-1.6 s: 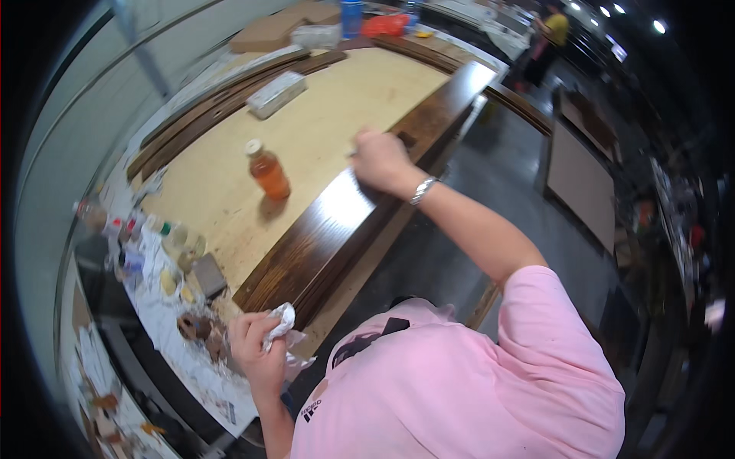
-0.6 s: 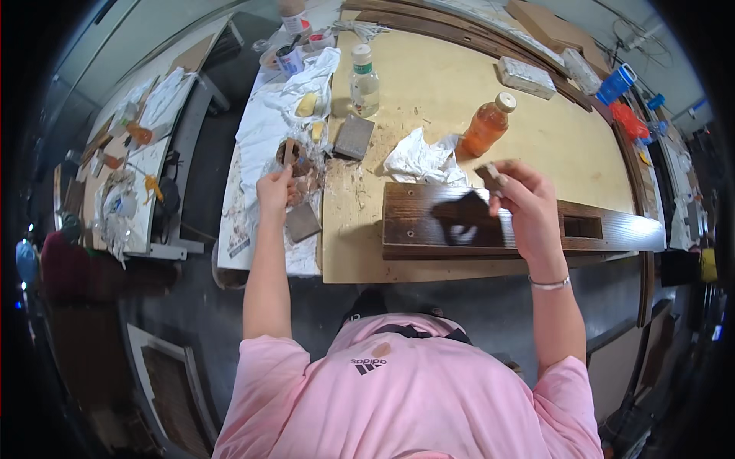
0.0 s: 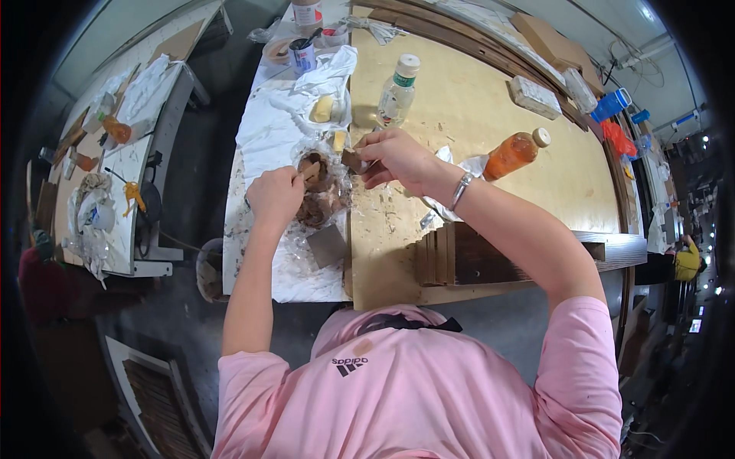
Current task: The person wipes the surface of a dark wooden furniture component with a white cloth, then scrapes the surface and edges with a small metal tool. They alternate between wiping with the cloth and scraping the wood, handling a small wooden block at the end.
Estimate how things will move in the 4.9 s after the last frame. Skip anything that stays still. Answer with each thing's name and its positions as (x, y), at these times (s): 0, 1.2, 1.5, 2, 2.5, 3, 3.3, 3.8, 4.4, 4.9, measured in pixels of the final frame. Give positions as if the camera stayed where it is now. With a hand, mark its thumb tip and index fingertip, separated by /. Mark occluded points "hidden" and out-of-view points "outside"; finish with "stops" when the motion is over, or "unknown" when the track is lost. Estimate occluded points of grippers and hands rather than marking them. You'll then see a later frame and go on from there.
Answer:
white cloth: (450, 174) (450, 174) (450, 174) (450, 174) (450, 174) (462, 194) (417, 165) (297, 212) (517, 248) (467, 219)
small flat scraper with brown filler: (354, 161) (332, 167) (330, 169) (335, 165) (419, 147) (576, 256) (584, 257) (459, 212) (565, 225) (624, 232)
left hand: (298, 177)/(291, 182) (294, 187)/(299, 201) (295, 190)/(303, 200) (306, 192)/(311, 204) (300, 192)/(296, 201) (446, 200)/(462, 175) (399, 147)/(404, 130) (247, 201)/(245, 183) (491, 264)/(517, 228) (457, 231)/(452, 206)
right hand: (359, 151)/(353, 159) (336, 156)/(333, 162) (335, 157)/(330, 162) (338, 157)/(332, 161) (426, 131)/(421, 141) (593, 258)/(578, 252) (590, 256)/(579, 248) (461, 223)/(473, 216) (564, 230)/(569, 229) (623, 232)/(625, 233)

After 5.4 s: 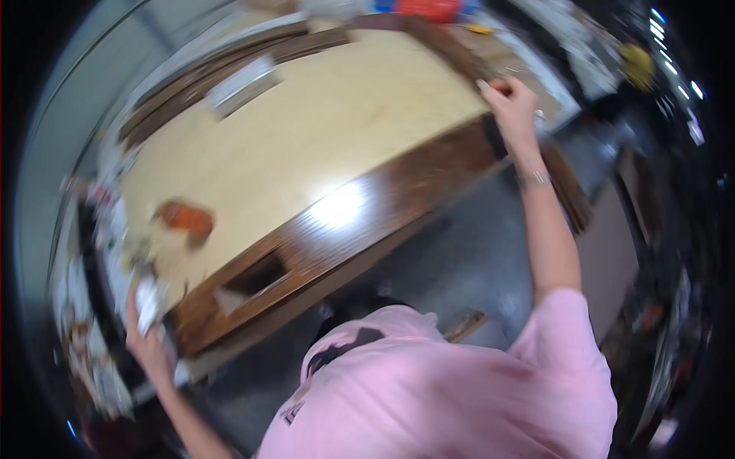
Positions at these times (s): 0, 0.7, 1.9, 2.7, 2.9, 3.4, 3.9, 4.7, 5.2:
white cloth: (148, 303) (163, 305) (220, 249) (499, 118) (495, 115) (372, 157) (265, 231) (186, 306) (358, 199)
small flat scraper with brown filler: (486, 88) (405, 156) (382, 159) (460, 180) (467, 177) (459, 172) (458, 168) (484, 139) (455, 152)
left hand: (156, 307)/(147, 281) (166, 306)/(157, 294) (230, 245)/(226, 241) (496, 116)/(484, 110) (483, 117)/(470, 122) (369, 142)/(356, 150) (256, 220)/(256, 218) (179, 286)/(178, 284) (349, 178)/(345, 177)
right hand: (480, 93)/(487, 96) (402, 153)/(398, 151) (383, 161)/(383, 157) (464, 186)/(459, 176) (467, 183)/(467, 175) (462, 180)/(462, 173) (460, 172)/(459, 168) (489, 137)/(479, 137) (455, 152)/(453, 151)

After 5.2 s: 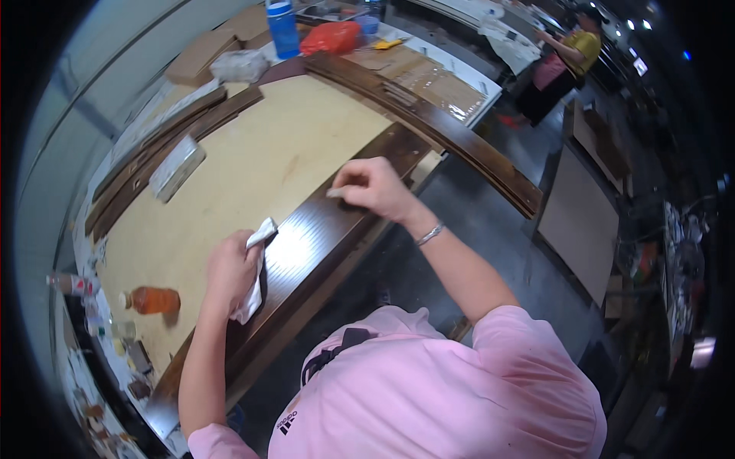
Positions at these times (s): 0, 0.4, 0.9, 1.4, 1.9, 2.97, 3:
white cloth: (256, 267) (294, 226) (292, 228) (292, 224) (276, 228) (166, 381) (165, 381)
small flat scraper with brown filler: (336, 193) (413, 117) (436, 146) (423, 164) (370, 218) hidden hidden
left hand: (256, 246)/(255, 245) (295, 207)/(292, 205) (291, 209)/(289, 205) (293, 203)/(290, 199) (271, 215)/(272, 209) (160, 363)/(163, 361) (160, 363)/(163, 362)
right hand: (336, 194)/(336, 192) (408, 122)/(406, 115) (434, 152)/(428, 143) (421, 172)/(422, 161) (377, 220)/(375, 206) (180, 443)/(172, 439) (180, 443)/(172, 439)

